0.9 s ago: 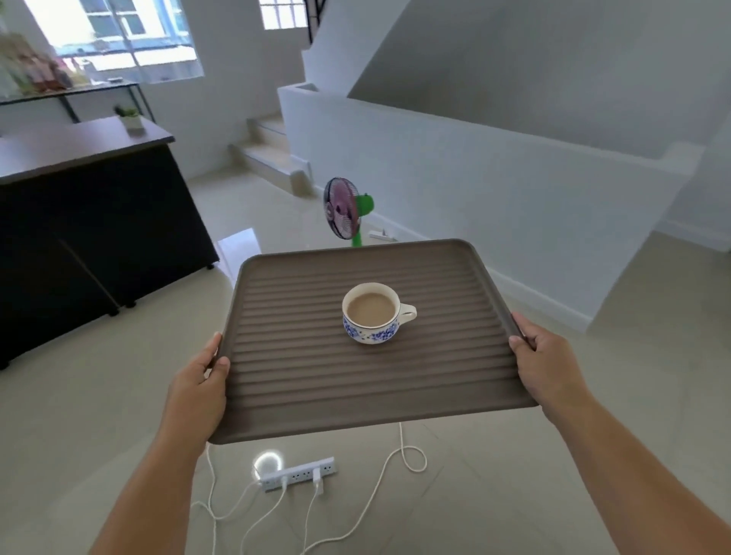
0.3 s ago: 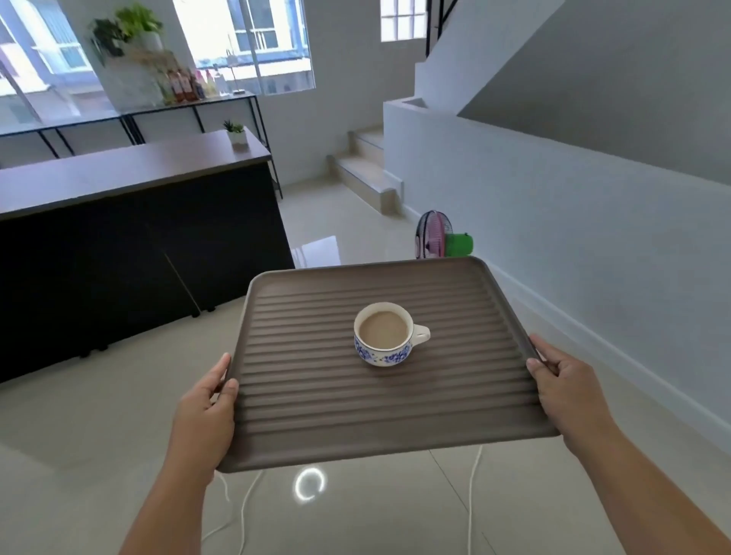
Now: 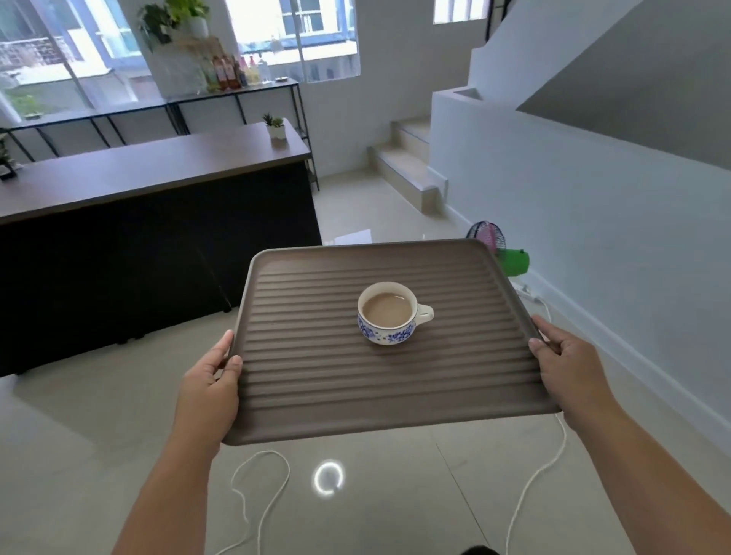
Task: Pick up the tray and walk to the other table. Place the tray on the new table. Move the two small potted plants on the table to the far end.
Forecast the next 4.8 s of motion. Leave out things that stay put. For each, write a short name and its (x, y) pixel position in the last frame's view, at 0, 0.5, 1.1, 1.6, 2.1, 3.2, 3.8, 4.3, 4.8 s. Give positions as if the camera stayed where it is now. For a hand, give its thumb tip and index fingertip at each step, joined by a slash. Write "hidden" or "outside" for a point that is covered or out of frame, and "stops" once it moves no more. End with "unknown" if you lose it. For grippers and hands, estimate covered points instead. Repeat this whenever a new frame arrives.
gray-brown ribbed tray: (383, 339) (329, 229) (260, 186) (217, 164) (210, 154) (204, 150) stops
blue and white coffee cup: (388, 314) (325, 215) (255, 176) (215, 157) (209, 147) stops
left hand: (235, 360)/(230, 330) (231, 259)/(223, 243) (188, 213)/(180, 205) (153, 181)/(148, 175) (154, 167)/(149, 162) (156, 162)/(152, 159) (157, 161)/(153, 158) (192, 145)/(186, 140) (205, 148)/(199, 141)
right hand: (532, 341)/(529, 316) (412, 215)/(409, 204) (321, 171)/(320, 165) (273, 156)/(273, 151) (259, 148)/(261, 143) (251, 144)/(254, 141) (253, 145)/(255, 143) (218, 139)/(217, 137) (219, 141)/(216, 140)

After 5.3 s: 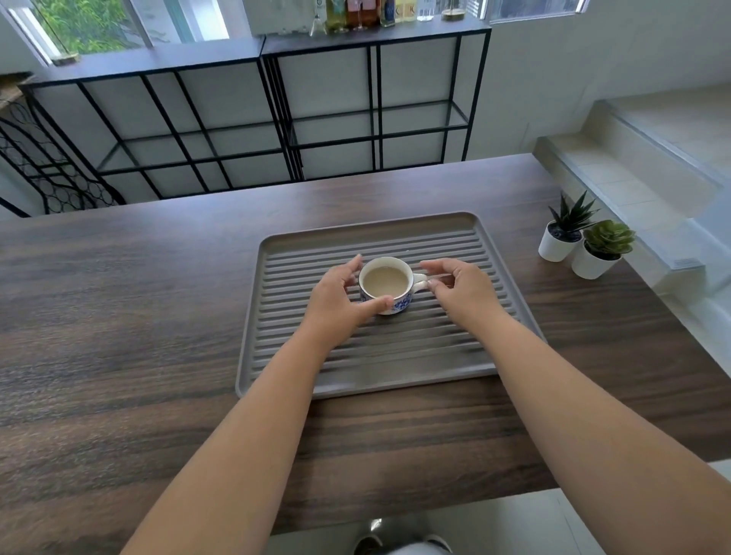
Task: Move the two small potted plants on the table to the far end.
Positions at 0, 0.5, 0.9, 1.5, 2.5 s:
spiky dark succulent in white pot: (563, 231) (563, 231) (563, 231) (562, 206) (501, 147)
light green rosette succulent in white pot: (601, 249) (601, 249) (601, 249) (620, 219) (533, 144)
left hand: (394, 302)/(361, 256) (528, 269)/(514, 226) (566, 258)/(531, 220) (575, 228)/(555, 206) (510, 165)/(496, 148)
right hand: (431, 280)/(419, 264) (611, 283)/(612, 280) (593, 279)/(638, 256) (594, 234)/(615, 218) (526, 157)/(536, 141)

